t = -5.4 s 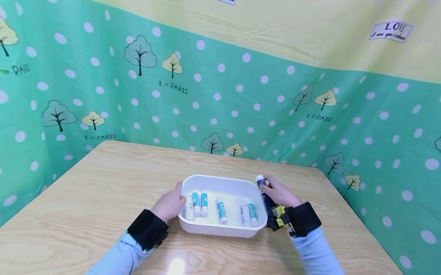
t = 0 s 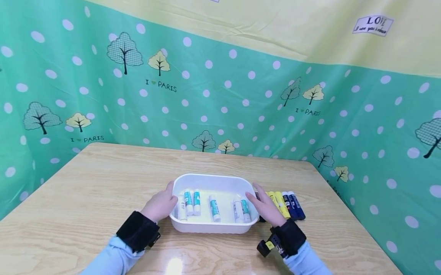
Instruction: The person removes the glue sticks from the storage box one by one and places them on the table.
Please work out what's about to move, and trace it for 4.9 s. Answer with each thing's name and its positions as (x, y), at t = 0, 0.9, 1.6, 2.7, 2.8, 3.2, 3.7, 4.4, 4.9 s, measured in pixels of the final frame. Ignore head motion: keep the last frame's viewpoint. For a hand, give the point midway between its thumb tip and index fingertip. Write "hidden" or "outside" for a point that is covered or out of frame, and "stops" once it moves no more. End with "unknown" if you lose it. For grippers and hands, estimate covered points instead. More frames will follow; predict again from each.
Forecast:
teal and white glue stick: (214, 208) (214, 208) (214, 208) (214, 208) (214, 208) (215, 211) (217, 205) (219, 196) (202, 178)
left hand: (170, 189) (165, 190) (165, 184) (212, 198) unknown

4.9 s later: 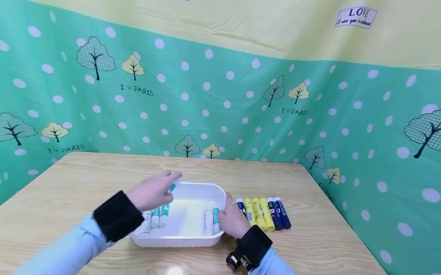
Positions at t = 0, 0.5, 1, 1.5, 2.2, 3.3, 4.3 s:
teal and white glue stick: (171, 188) (126, 195) (121, 209) (123, 215) (125, 215) (124, 216) (122, 220)
left hand: (172, 188) (129, 192) (122, 208) (129, 212) (131, 213) (129, 212) (125, 183)

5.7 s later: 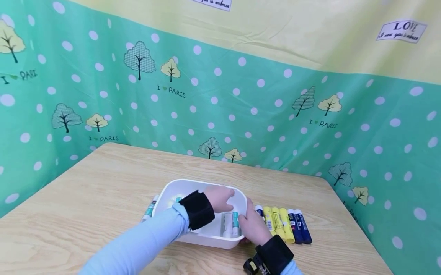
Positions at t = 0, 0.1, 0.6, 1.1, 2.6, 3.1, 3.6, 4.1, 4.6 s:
white glue stick: (226, 223) (226, 223) (228, 230) (228, 227) (226, 209) (213, 195) (175, 186) (145, 194) (142, 199)
left hand: (230, 205) (230, 209) (228, 222) (225, 222) (222, 215) (215, 197) (177, 187) (149, 190) (147, 194)

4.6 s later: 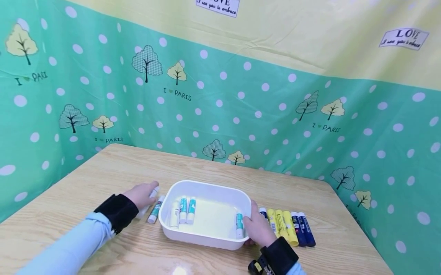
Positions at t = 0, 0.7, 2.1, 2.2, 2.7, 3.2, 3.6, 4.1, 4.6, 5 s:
left hand: (153, 195) (155, 198) (156, 197) (155, 197) (154, 192) (171, 170) (213, 177) (239, 211) (236, 229) (236, 225)

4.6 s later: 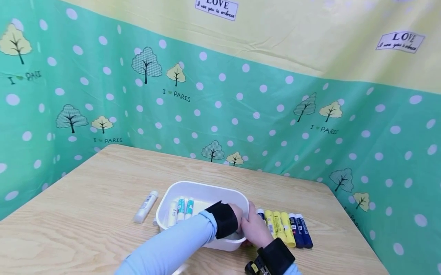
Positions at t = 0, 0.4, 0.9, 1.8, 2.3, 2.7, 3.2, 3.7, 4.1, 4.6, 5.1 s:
teal and white glue stick: hidden hidden hidden (220, 193) (174, 183) (138, 189) (136, 197) (137, 201) stops
left hand: (234, 230) (233, 226) (234, 224) (220, 197) (176, 182) (140, 186) (138, 195) (138, 199) (138, 199) (138, 197) (137, 196)

